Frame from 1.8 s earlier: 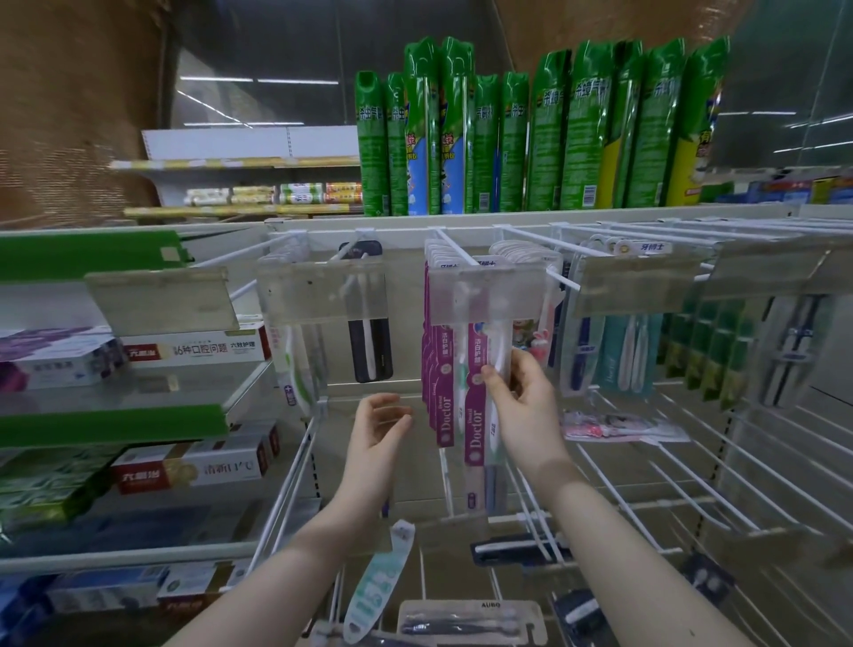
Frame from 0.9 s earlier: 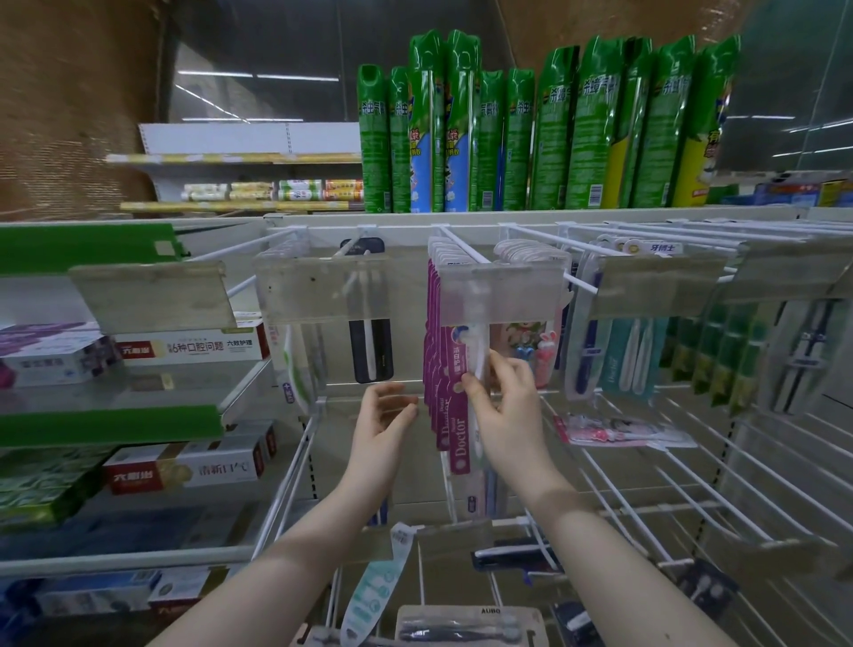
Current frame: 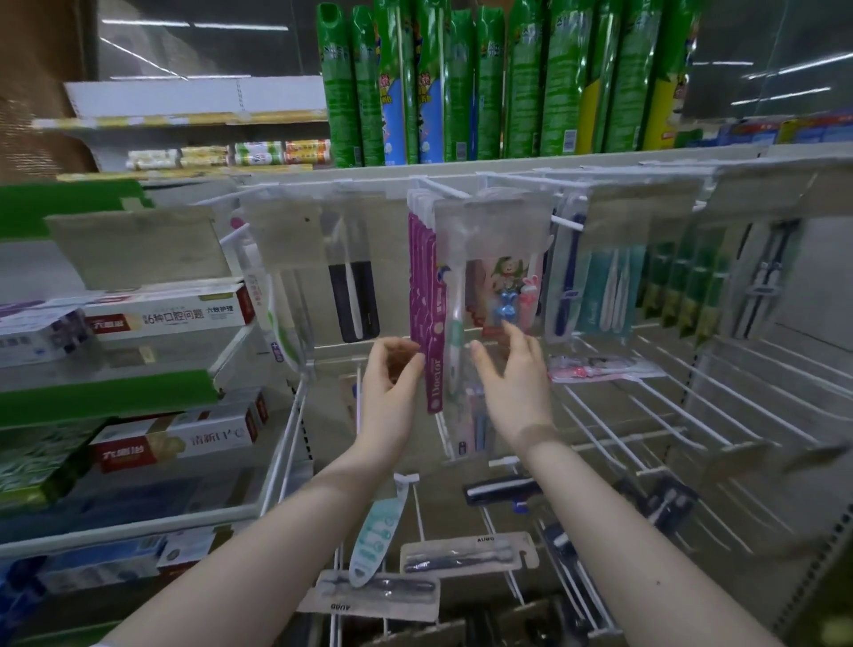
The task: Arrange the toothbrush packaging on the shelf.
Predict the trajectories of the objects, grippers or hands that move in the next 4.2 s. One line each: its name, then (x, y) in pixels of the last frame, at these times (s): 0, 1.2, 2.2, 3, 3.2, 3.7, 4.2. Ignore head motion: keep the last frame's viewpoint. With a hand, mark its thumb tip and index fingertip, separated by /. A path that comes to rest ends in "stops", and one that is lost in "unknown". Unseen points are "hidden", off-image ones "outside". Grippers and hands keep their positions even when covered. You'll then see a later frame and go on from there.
dark AUBO twin toothbrush pack: (666, 504) (666, 504) (666, 504) (666, 504) (666, 504) (692, 533) (735, 548)
dark AUBO twin toothbrush pack: (560, 540) (560, 540) (560, 540) (560, 540) (586, 516) (568, 525) (573, 533)
left hand: (421, 354)/(422, 351) (739, 485)/(761, 495) (631, 580)/(626, 572) (603, 571)/(573, 522) (590, 560)/(566, 517) (603, 573)/(559, 539) (655, 595)/(604, 576)
right hand: (475, 339)/(501, 314) (769, 473)/(782, 464) (701, 574)/(704, 569) (669, 567)/(668, 578) (658, 553)/(659, 567) (644, 545)/(648, 556) (678, 570)/(680, 574)

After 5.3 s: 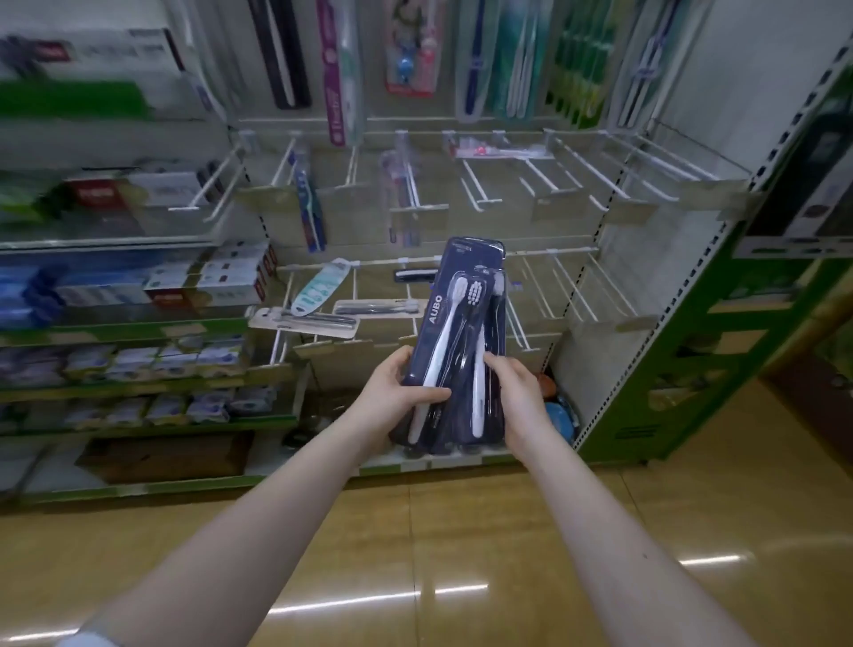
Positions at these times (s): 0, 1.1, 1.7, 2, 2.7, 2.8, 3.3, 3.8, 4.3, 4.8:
dark AUBO twin toothbrush pack: (482, 354) (572, 300) (431, 314) (317, 310) (330, 304) (340, 299) (364, 297) (344, 267) (336, 239) (349, 232)
dark AUBO twin toothbrush pack: (444, 340) (494, 343) (364, 343) (251, 312) (286, 309) (296, 305) (311, 308) (287, 283) (297, 254) (306, 237)
left hand: (449, 396)/(442, 358) (506, 348)/(498, 328) (378, 336)/(361, 301) (266, 283)/(270, 271) (301, 274)/(307, 269) (312, 272)/(316, 267) (324, 279)/(321, 276) (299, 259)/(311, 244) (310, 221)/(313, 217) (328, 218)/(323, 208)
right hand: (481, 351)/(475, 356) (585, 291)/(574, 290) (435, 300)/(431, 297) (322, 277)/(319, 292) (334, 278)/(335, 275) (344, 275)/(345, 274) (360, 274)/(359, 275) (352, 256)/(361, 252) (345, 232)/(349, 227) (356, 226)/(362, 222)

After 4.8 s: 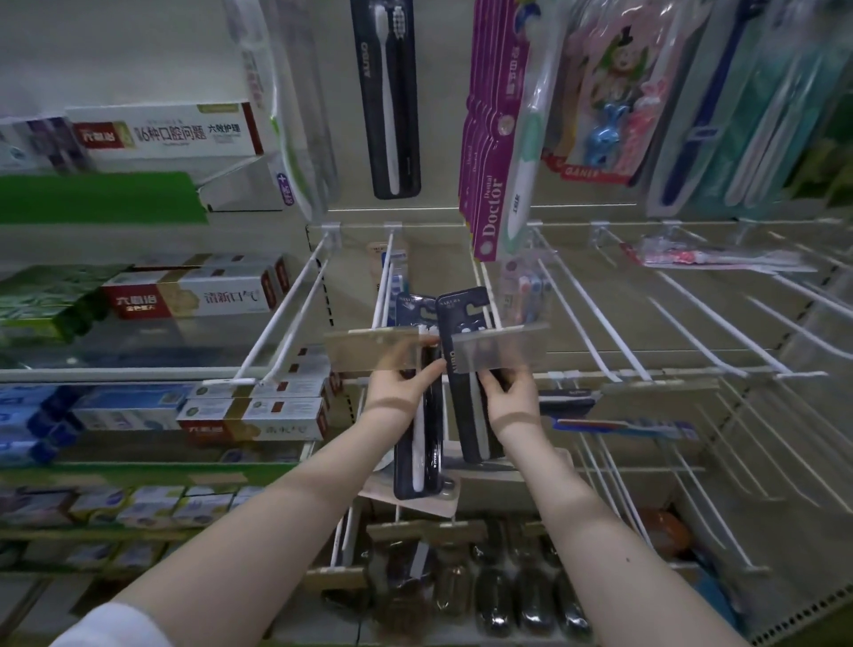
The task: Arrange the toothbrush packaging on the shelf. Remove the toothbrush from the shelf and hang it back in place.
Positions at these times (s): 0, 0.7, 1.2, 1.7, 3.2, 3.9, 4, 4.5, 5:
dark AUBO twin toothbrush pack: (472, 375) (475, 340) (471, 320) (462, 270) (462, 270) hidden hidden hidden hidden
dark AUBO twin toothbrush pack: (418, 398) (431, 369) (424, 367) (438, 390) (473, 329) stops
left hand: (446, 358)/(439, 341) (446, 349)/(451, 326) (422, 352)/(440, 326) (439, 374)/(437, 342) (455, 329)/(446, 322) (542, 458)/(531, 443) (565, 464)/(552, 450) (589, 467)/(572, 449) (543, 403)/(511, 400)
right hand: (481, 364)/(487, 355) (477, 334)/(488, 322) (478, 325)/(483, 327) (457, 370)/(461, 365) (564, 411)/(555, 400) (638, 485)/(637, 469) (669, 499)/(673, 485) (704, 484)/(691, 477) (631, 413)/(623, 417)

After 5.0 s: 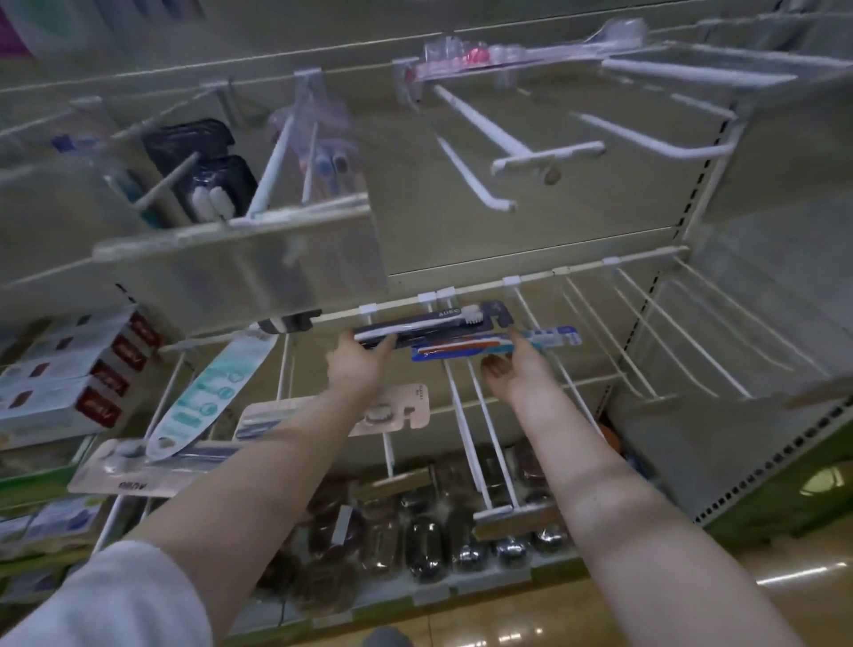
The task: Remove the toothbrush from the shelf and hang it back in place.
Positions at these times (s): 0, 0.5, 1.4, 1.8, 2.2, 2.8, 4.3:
dark AUBO twin toothbrush pack: (429, 326) (421, 327) (391, 541) outside outside outside outside
blue pack with orange toothbrush: (493, 344) (493, 348) (468, 525) outside outside (95, 547) outside
left hand: (393, 332)/(363, 336) (374, 357)/(364, 350) outside/(314, 646) outside outside outside outside
right hand: (499, 326)/(495, 333) (499, 343)/(493, 344) (481, 516)/(453, 508) outside outside outside outside/(7, 311)

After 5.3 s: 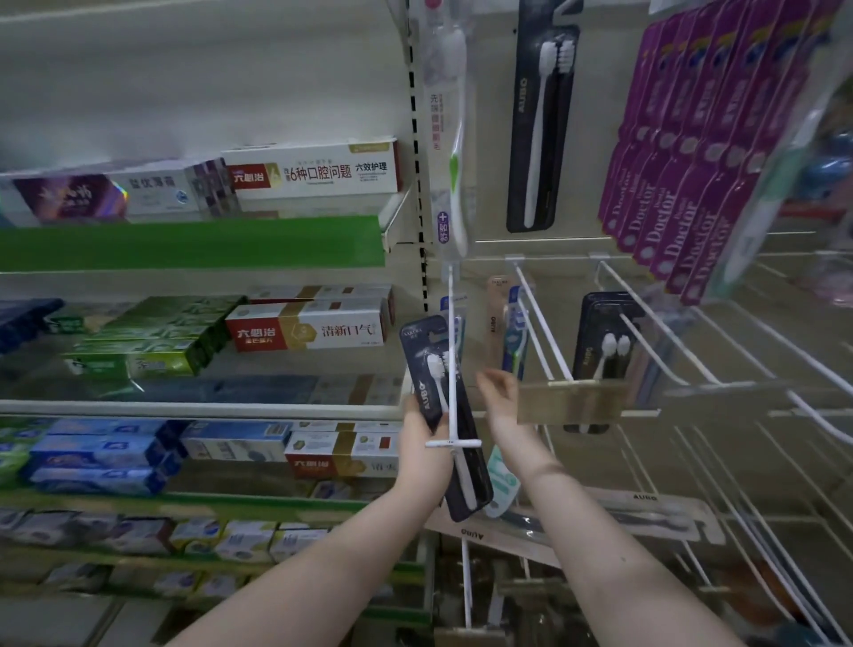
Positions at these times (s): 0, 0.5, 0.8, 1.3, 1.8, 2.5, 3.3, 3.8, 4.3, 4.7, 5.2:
dark AUBO twin toothbrush pack: (446, 416) (508, 474) (575, 468) (593, 411) (605, 399) (609, 373) stops
blue pack with green toothbrush: (514, 334) (514, 334) (514, 334) (514, 334) (514, 334) (514, 334) (514, 334) (513, 354) (523, 382) (534, 434) (566, 521)
left hand: (448, 402)/(438, 390) (500, 456)/(505, 441) (569, 451)/(571, 441) (590, 402)/(571, 398) (599, 402)/(586, 389) (536, 429)/(545, 436) (492, 420)/(484, 400) (491, 422)/(481, 404) (507, 418)/(494, 397) (527, 434)/(517, 419) (556, 484)/(553, 495)
right hand: (479, 388)/(479, 390) (515, 443)/(518, 427) (599, 439)/(595, 427) (639, 411)/(635, 403) (660, 403)/(660, 391) (593, 434)/(587, 422) (509, 391)/(517, 396) (515, 396)/(512, 400) (517, 405)/(520, 403) (528, 477)/(534, 457) (560, 587)/(564, 556)

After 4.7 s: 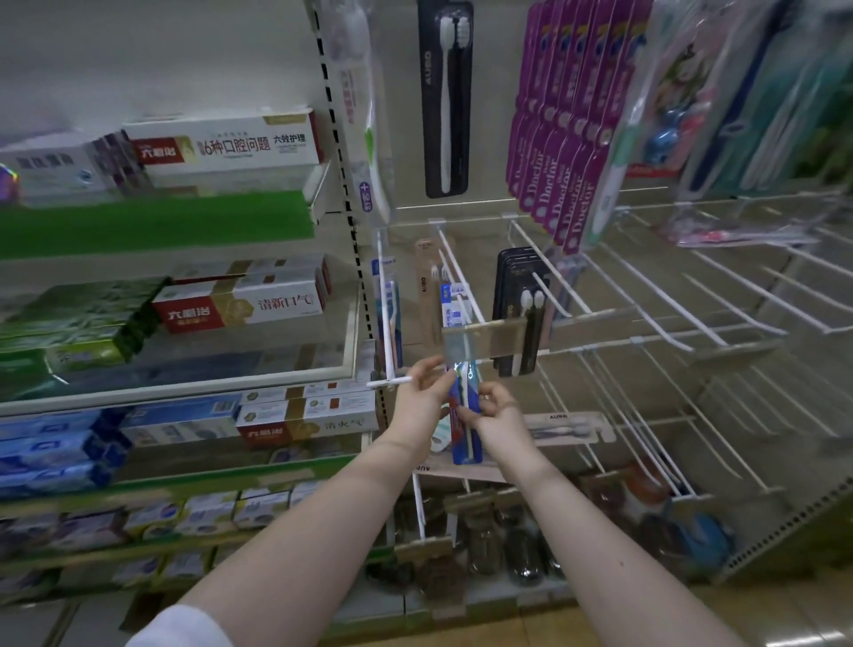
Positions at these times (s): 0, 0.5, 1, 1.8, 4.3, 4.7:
blue pack with green toothbrush: (461, 374) (487, 435) (460, 492) (342, 423) (394, 327) (390, 326)
left hand: (456, 375)/(447, 363) (479, 409)/(477, 417) (444, 451)/(450, 461) (344, 397)/(347, 393) (411, 355)/(408, 365) (451, 437)/(437, 425)
right hand: (460, 410)/(464, 394) (486, 486)/(489, 463) (483, 489)/(479, 462) (385, 396)/(374, 393) (494, 389)/(492, 375) (532, 434)/(530, 414)

